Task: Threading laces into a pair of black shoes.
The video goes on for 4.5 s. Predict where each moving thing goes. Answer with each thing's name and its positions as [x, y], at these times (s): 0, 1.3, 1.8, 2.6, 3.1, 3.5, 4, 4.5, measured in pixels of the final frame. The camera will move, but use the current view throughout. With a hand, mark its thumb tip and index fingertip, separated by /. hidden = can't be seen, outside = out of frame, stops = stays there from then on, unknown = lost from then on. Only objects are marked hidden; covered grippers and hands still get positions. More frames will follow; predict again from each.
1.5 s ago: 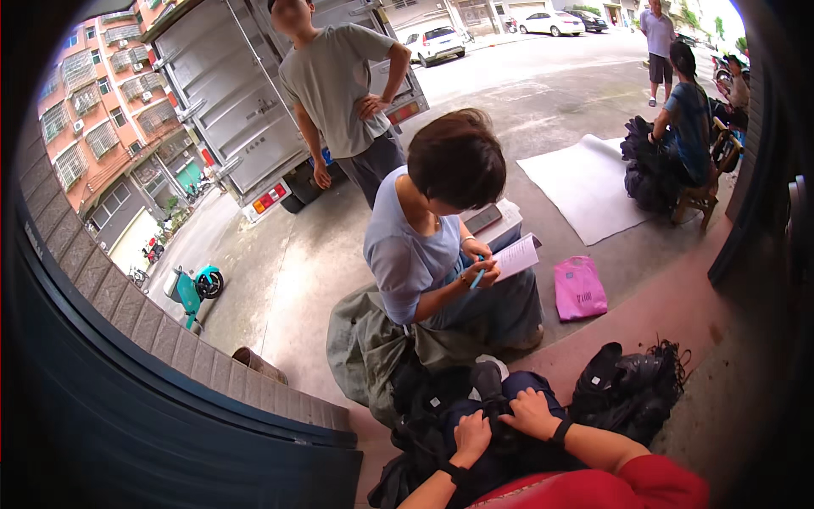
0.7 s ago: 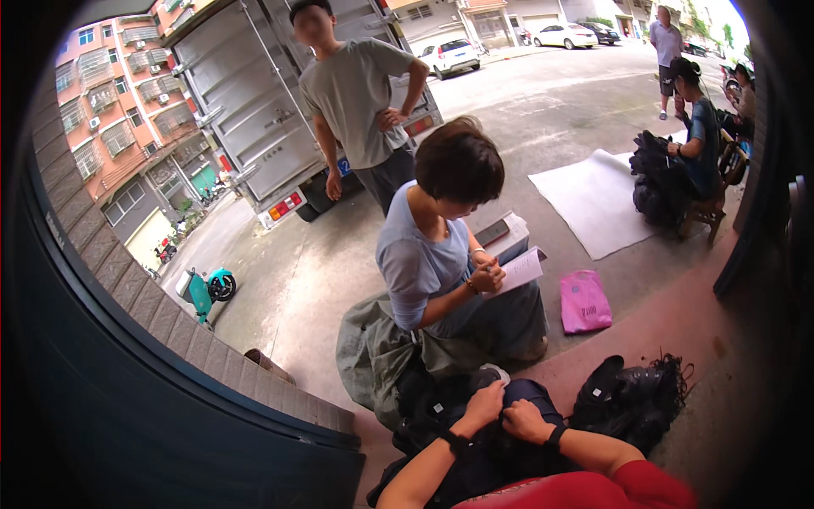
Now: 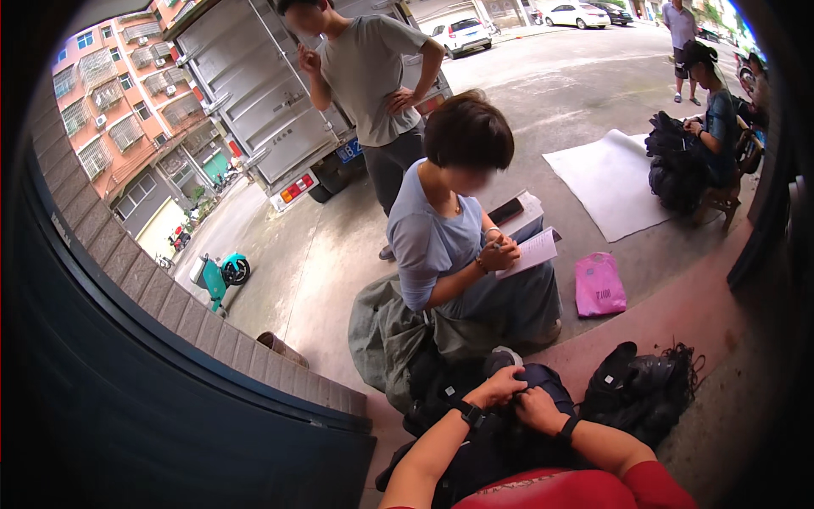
black sneaker with white sole: [504, 379] [510, 401] [508, 398] [503, 395] [504, 381] [510, 388] [506, 399] [501, 393]
flat black shoelace: [515, 396] [615, 358] [505, 394] hidden hidden hidden [508, 399] [500, 399]
left hand: [526, 385]/[525, 370] [497, 381]/[499, 373] [487, 398]/[487, 386] [503, 392]/[503, 390] [532, 399]/[523, 395] [530, 403]/[524, 397] [491, 402]/[491, 390] [482, 403]/[476, 404]
right hand: [517, 407]/[520, 403] [726, 241]/[720, 264] [523, 413]/[525, 398] [517, 416]/[526, 416] [521, 418]/[530, 417] [536, 420]/[547, 423] [524, 430]/[527, 428] [505, 424]/[505, 422]

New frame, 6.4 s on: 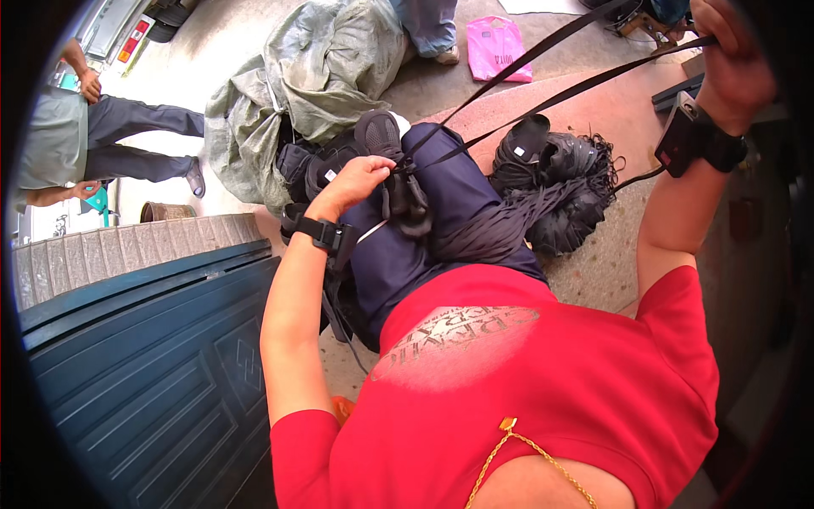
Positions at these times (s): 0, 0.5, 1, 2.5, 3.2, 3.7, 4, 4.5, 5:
flat black shoelace: [490, 132] [411, 191] [388, 162] [392, 167] [400, 165] [395, 168] [411, 170] [389, 168] [392, 170]
left hand: [389, 166]/[393, 169] [283, 140]/[301, 154] [230, 191]/[238, 186] [389, 184]/[385, 186] [397, 181]/[386, 166] [396, 177]/[386, 165] [396, 188]/[385, 172] [403, 208]/[402, 197] [404, 211]/[403, 198]

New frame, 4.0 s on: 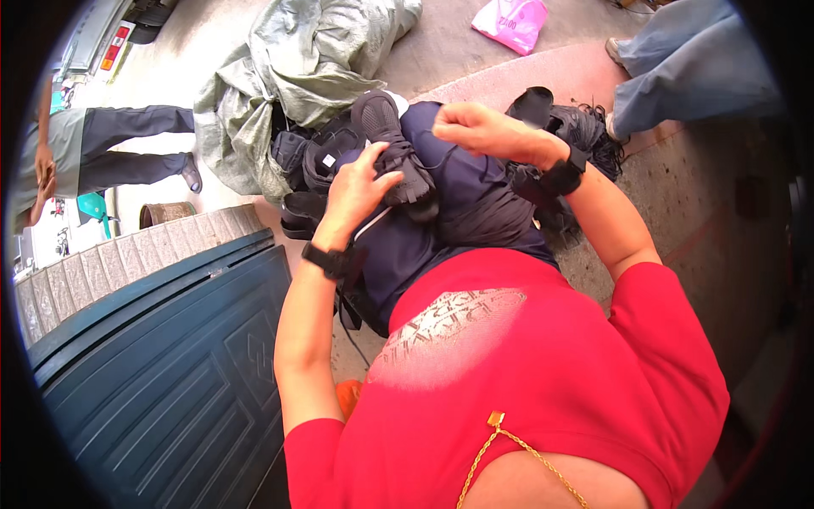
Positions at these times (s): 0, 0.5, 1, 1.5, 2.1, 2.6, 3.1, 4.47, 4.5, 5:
flat black shoelace: [413, 155] [390, 154] [393, 155] [391, 163] [391, 165] [400, 161] [397, 164] [389, 155] stops
left hand: [398, 174]/[386, 157] [407, 195]/[405, 183] [408, 197]/[407, 184] [407, 195]/[406, 183] [383, 170]/[378, 170] [166, 274]/[170, 278] [131, 280]/[137, 291] [379, 186]/[374, 184] [378, 185]/[373, 182] [385, 165]/[378, 162]
right hand: [430, 139]/[439, 146] [424, 165]/[416, 157] [413, 165]/[414, 164] [400, 167]/[396, 157] [407, 173]/[398, 170] [623, 133]/[624, 142] [627, 114]/[620, 113] [416, 163]/[407, 154] [414, 160]/[404, 152] [420, 162]/[411, 147]

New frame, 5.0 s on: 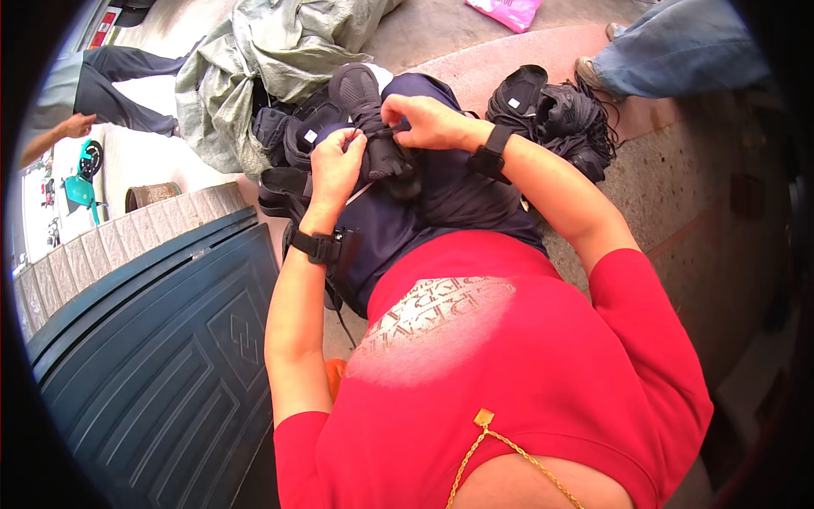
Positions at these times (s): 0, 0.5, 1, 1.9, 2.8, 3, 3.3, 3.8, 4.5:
left hand: [363, 138]/[357, 134] [375, 147]/[349, 136] [370, 149]/[357, 147] [382, 131]/[382, 122] [369, 127]/[365, 123] [352, 136]/[346, 142] [352, 154]/[343, 155] [308, 140]/[308, 139] [347, 130]/[339, 126]
right hand: [402, 134]/[392, 118] [409, 136]/[406, 115] [406, 139]/[389, 122] [401, 129]/[398, 120] [384, 126]/[380, 119] [385, 123]/[382, 117] [393, 131]/[386, 120] [534, 42]/[537, 42] [414, 135]/[421, 128]

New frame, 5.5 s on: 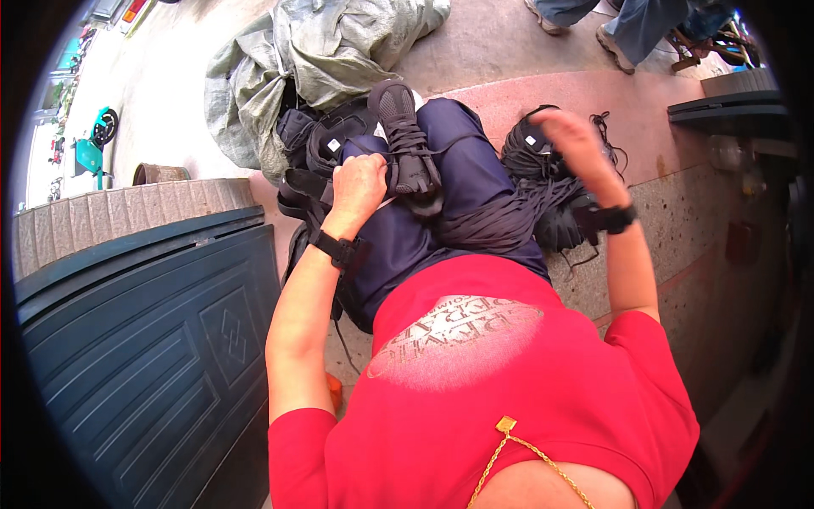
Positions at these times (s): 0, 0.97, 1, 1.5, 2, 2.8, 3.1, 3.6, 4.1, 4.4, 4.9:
flat black shoelace: [408, 145] [405, 142] [403, 142] [404, 140] [425, 152] [416, 143] [423, 130] [517, 101] [461, 128] [412, 141] [409, 150]
left hand: [383, 167]/[380, 166] [400, 170]/[379, 161] [399, 170]/[378, 161] [389, 169]/[382, 161] [435, 133]/[436, 110] [422, 129]/[413, 104] [435, 108]/[421, 85] [450, 125]/[441, 103] [393, 156]/[388, 144] [383, 156]/[383, 151] [364, 165]/[365, 160]
right hand: [554, 125]/[544, 117] [439, 157]/[441, 158] [438, 158]/[440, 158] [427, 166]/[440, 157] [429, 167]/[436, 163] [426, 169]/[430, 163] [432, 158]/[432, 153] [659, 44]/[637, 45] [637, 43]/[621, 47] [439, 150]/[445, 131] [468, 205]/[480, 202]

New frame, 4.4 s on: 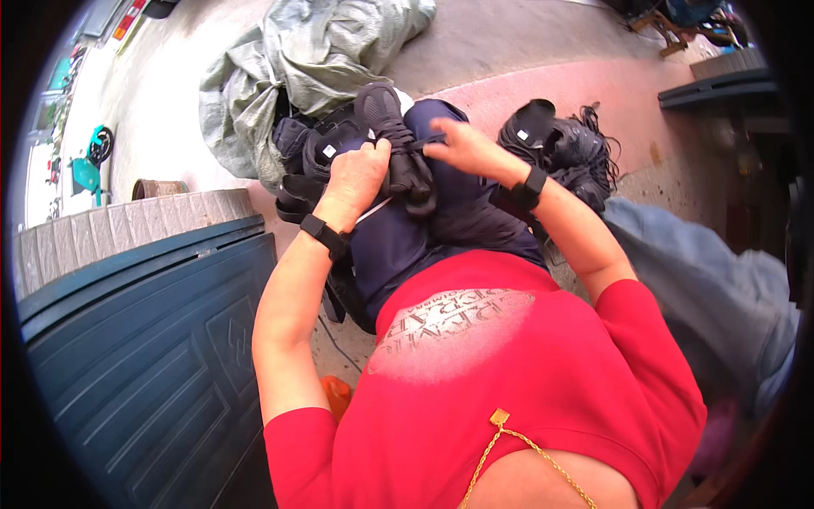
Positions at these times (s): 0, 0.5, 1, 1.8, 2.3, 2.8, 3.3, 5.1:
flat black shoelace: [403, 143] [400, 151] [391, 145] [415, 103] [456, 112] [419, 142] [401, 149] [400, 149]
left hand: [376, 158]/[376, 154] [358, 168]/[359, 164] [378, 163]/[380, 162] [366, 153]/[369, 149] [409, 139]/[409, 123] [207, 136]/[214, 137] [357, 165]/[366, 179] [394, 182]/[383, 180]
right hand: [429, 149]/[435, 131] [461, 201]/[473, 197] [404, 166]/[409, 163] outside unknown

